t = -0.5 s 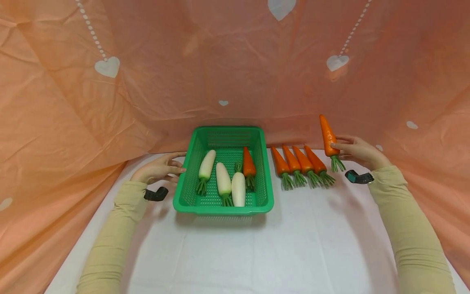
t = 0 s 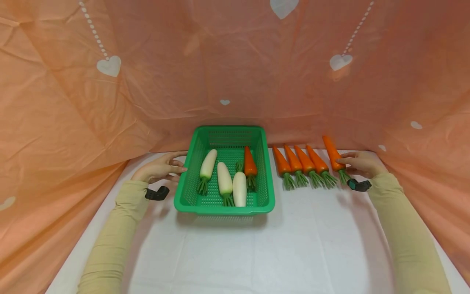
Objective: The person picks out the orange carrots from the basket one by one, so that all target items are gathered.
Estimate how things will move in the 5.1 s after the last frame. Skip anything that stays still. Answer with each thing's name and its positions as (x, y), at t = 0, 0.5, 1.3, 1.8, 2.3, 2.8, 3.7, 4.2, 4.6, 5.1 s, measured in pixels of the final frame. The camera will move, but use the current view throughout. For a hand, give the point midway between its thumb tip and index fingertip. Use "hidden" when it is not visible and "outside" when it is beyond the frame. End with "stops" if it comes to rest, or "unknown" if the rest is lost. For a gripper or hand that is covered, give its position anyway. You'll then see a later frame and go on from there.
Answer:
orange carrot: (334, 156) (332, 162) (332, 166) stops
orange carrot: (250, 165) (250, 165) (250, 165) (250, 165) (250, 165) (250, 165) (240, 167) (238, 170) stops
right hand: (336, 159) (333, 165) (336, 165) (330, 136) (274, 128) (239, 147) (232, 152) (234, 163) (233, 171) (234, 168)

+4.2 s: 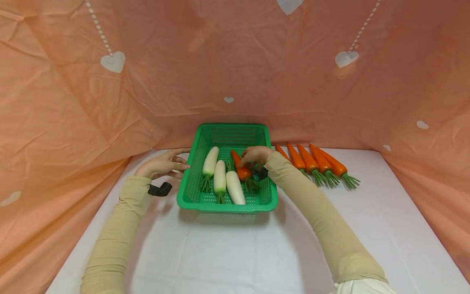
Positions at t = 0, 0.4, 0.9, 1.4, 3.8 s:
orange carrot: (241, 167) (241, 169) (241, 168) (239, 148) (351, 165)
right hand: (237, 161) (236, 169) (237, 165) (239, 145) (354, 167)

